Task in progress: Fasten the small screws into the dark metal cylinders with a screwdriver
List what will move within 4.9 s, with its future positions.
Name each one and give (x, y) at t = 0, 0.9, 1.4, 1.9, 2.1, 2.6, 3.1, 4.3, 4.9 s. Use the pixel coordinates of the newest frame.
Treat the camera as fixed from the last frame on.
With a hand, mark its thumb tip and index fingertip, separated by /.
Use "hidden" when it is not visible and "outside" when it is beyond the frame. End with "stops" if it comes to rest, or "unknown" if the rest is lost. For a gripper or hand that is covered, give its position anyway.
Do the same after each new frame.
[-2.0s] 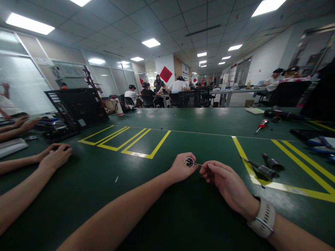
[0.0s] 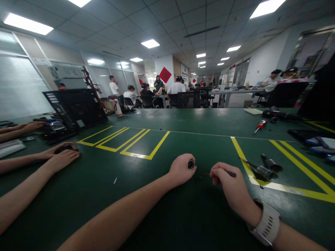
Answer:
thin screwdriver with purple handle: (218, 174) (219, 171) (204, 185) (209, 170) (208, 169) (208, 172) (211, 170) (218, 164) (218, 158)
left hand: (196, 168)/(194, 166) (199, 172)/(196, 166) (196, 171)/(196, 170) (197, 170)/(195, 170) (197, 169)/(195, 168) (195, 170)/(195, 170) (197, 169)/(195, 169) (199, 172)/(195, 168) (210, 182)/(209, 171)
right hand: (213, 171)/(212, 180) (219, 167)/(218, 175) (202, 181)/(200, 188) (212, 167)/(209, 173) (212, 165)/(208, 172) (209, 170)/(207, 179) (212, 166)/(208, 172) (221, 162)/(220, 165) (218, 158)/(217, 158)

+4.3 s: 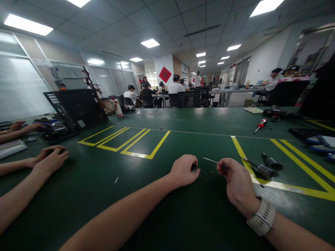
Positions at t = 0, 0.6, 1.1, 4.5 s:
thin screwdriver with purple handle: (219, 163) (218, 157) (221, 156) outside
dark metal cylinder: (193, 167) hidden hidden (138, 178)
dark metal cylinder: (265, 171) (265, 171) (265, 171) (273, 239)
left hand: (199, 171)/(196, 167) (211, 181)/(210, 169) (217, 177)/(215, 175) outside/(275, 244)
right hand: (222, 161)/(220, 164) (218, 157)/(218, 157) (221, 156)/(221, 156) outside

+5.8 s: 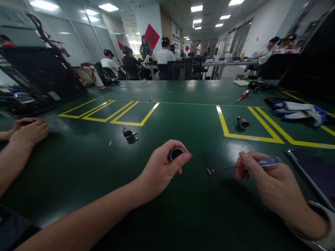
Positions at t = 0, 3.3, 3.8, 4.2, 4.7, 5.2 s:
thin screwdriver with purple handle: (249, 165) hidden hidden hidden (243, 173) (240, 194)
dark metal cylinder: (176, 155) (189, 171) (190, 173) (190, 170) stops
small dark screw: hidden (208, 172) (208, 172) (208, 172) (211, 175) (200, 169)
left hand: (190, 154)/(187, 155) (192, 177)/(196, 167) (194, 176)/(197, 168) (194, 178)/(196, 162) (195, 178)/(196, 161) (196, 172)/(196, 158)

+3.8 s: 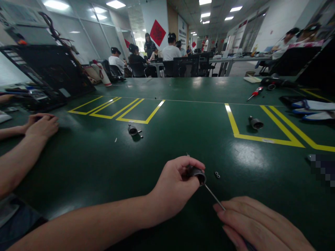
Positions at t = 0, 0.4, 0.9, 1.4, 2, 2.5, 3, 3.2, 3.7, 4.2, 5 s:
thin screwdriver with purple handle: hidden hidden (260, 181) (259, 206) (236, 213) (235, 217) (265, 205) (261, 172) (257, 176) (260, 207) (239, 210)
dark metal cylinder: (197, 176) (198, 172) (199, 173) (199, 171) (201, 177) (201, 179) (198, 176) (198, 172) (203, 168) (200, 168) (200, 178)
small dark screw: (218, 176) (218, 176) (222, 180) (210, 173) hidden hidden hidden hidden hidden hidden hidden
left hand: (202, 180)/(206, 170) (203, 181)/(205, 165) (204, 182)/(204, 163) (206, 175)/(205, 160) (205, 179)/(212, 170) (204, 179)/(214, 169) (202, 177)/(208, 164) (204, 182)/(205, 162) (207, 178)/(204, 160) (203, 173)/(205, 159) (201, 175)/(208, 166)

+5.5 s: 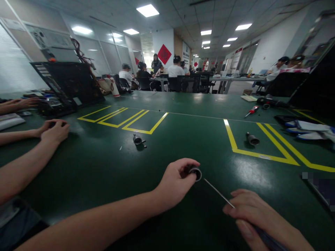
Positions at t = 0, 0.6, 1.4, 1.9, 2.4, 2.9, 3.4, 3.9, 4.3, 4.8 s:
thin screwdriver with purple handle: (241, 213) (224, 148) (210, 144) (206, 145) (207, 145) (206, 143) stops
dark metal cylinder: (195, 174) (196, 138) (190, 135) (192, 137) stops
left hand: (197, 178)/(201, 166) (198, 144)/(196, 137) (197, 136)/(193, 137) (198, 138)/(194, 138) (201, 139)/(195, 139) stops
right hand: (235, 223)/(226, 216) (220, 138)/(218, 147) (208, 140)/(204, 142) (202, 143)/(198, 145) (203, 144)/(199, 145) (208, 141)/(204, 143) stops

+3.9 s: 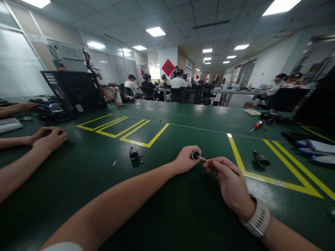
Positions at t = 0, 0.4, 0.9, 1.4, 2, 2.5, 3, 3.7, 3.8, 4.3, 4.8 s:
thin screwdriver with purple handle: (211, 163) (210, 164) (210, 163) (219, 167) stops

